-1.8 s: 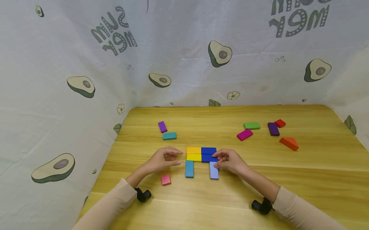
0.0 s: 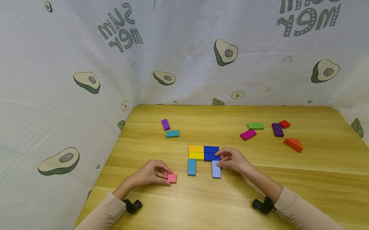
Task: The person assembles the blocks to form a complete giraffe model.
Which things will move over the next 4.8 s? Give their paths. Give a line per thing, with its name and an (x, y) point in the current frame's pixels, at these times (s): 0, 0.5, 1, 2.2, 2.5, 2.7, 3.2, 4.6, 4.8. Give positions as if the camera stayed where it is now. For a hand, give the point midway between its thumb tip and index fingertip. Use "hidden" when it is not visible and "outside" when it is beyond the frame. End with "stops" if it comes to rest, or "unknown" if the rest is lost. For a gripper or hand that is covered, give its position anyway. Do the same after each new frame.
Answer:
light pink square block: (172, 178) (178, 181) (184, 181) (191, 180) stops
left hand: (177, 181) (184, 183) (189, 183) (196, 184) (196, 184) (196, 184) (197, 184) (200, 167) (199, 166)

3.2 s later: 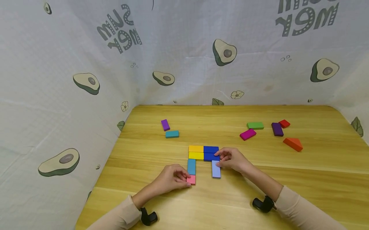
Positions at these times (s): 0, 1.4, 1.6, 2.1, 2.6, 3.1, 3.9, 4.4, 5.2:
crimson square block: hidden (245, 169) (245, 169) (245, 169) (245, 169) (243, 172) (232, 184) (225, 185) (219, 183)
left hand: (197, 184) (199, 167) stops
right hand: (223, 162) (233, 154) (242, 155) (254, 169) (254, 169) (253, 174) (242, 186) (235, 188) (230, 186)

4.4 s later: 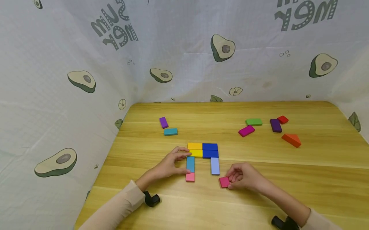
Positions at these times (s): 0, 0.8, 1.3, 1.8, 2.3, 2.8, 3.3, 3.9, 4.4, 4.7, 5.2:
crimson square block: (224, 182) (219, 180) stops
left hand: (198, 164) (198, 164) (198, 164) (198, 164) (198, 164) (198, 164) (198, 164) (198, 163) (190, 149) (181, 137) (176, 131)
right hand: (235, 185) (229, 184) (229, 183) (227, 183) (227, 181) (224, 163) (222, 160) stops

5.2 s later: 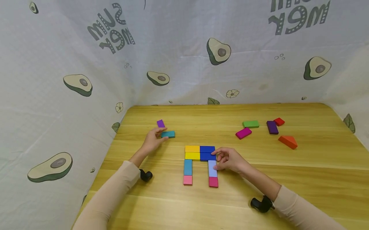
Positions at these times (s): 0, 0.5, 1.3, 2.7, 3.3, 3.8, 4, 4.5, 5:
teal rectangular block: (168, 134) (168, 135) (167, 143) (175, 154) stops
left hand: (173, 134) (172, 135) (170, 145) (180, 158) (182, 159) (182, 159) (182, 158) (190, 154) (194, 158)

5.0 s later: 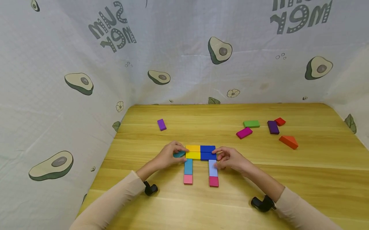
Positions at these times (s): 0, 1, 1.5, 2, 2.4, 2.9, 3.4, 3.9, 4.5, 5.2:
magenta rectangular block: (244, 133) (244, 132) (244, 133) (244, 134) (240, 138) (233, 143) (227, 147) (225, 149) stops
right hand: (220, 160) (254, 129) (256, 131) (254, 133) (250, 136) (243, 142) (237, 147) (234, 149) (233, 149) (232, 133)

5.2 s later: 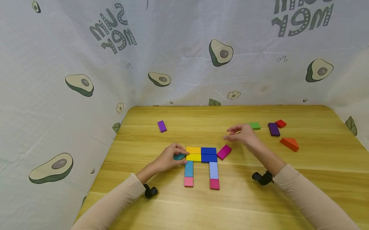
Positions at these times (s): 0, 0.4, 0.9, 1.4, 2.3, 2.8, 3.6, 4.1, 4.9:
bright violet rectangular block: (162, 127) (162, 127) (162, 127) (162, 127) (162, 126) (163, 126) (171, 126) (181, 127) (199, 130)
left hand: (194, 159) (194, 159) (194, 159) (185, 141) (169, 130) (169, 129) (176, 129) (185, 130) (203, 132)
right hand: (233, 135) (232, 142) (234, 149) (234, 149) (234, 149) stops

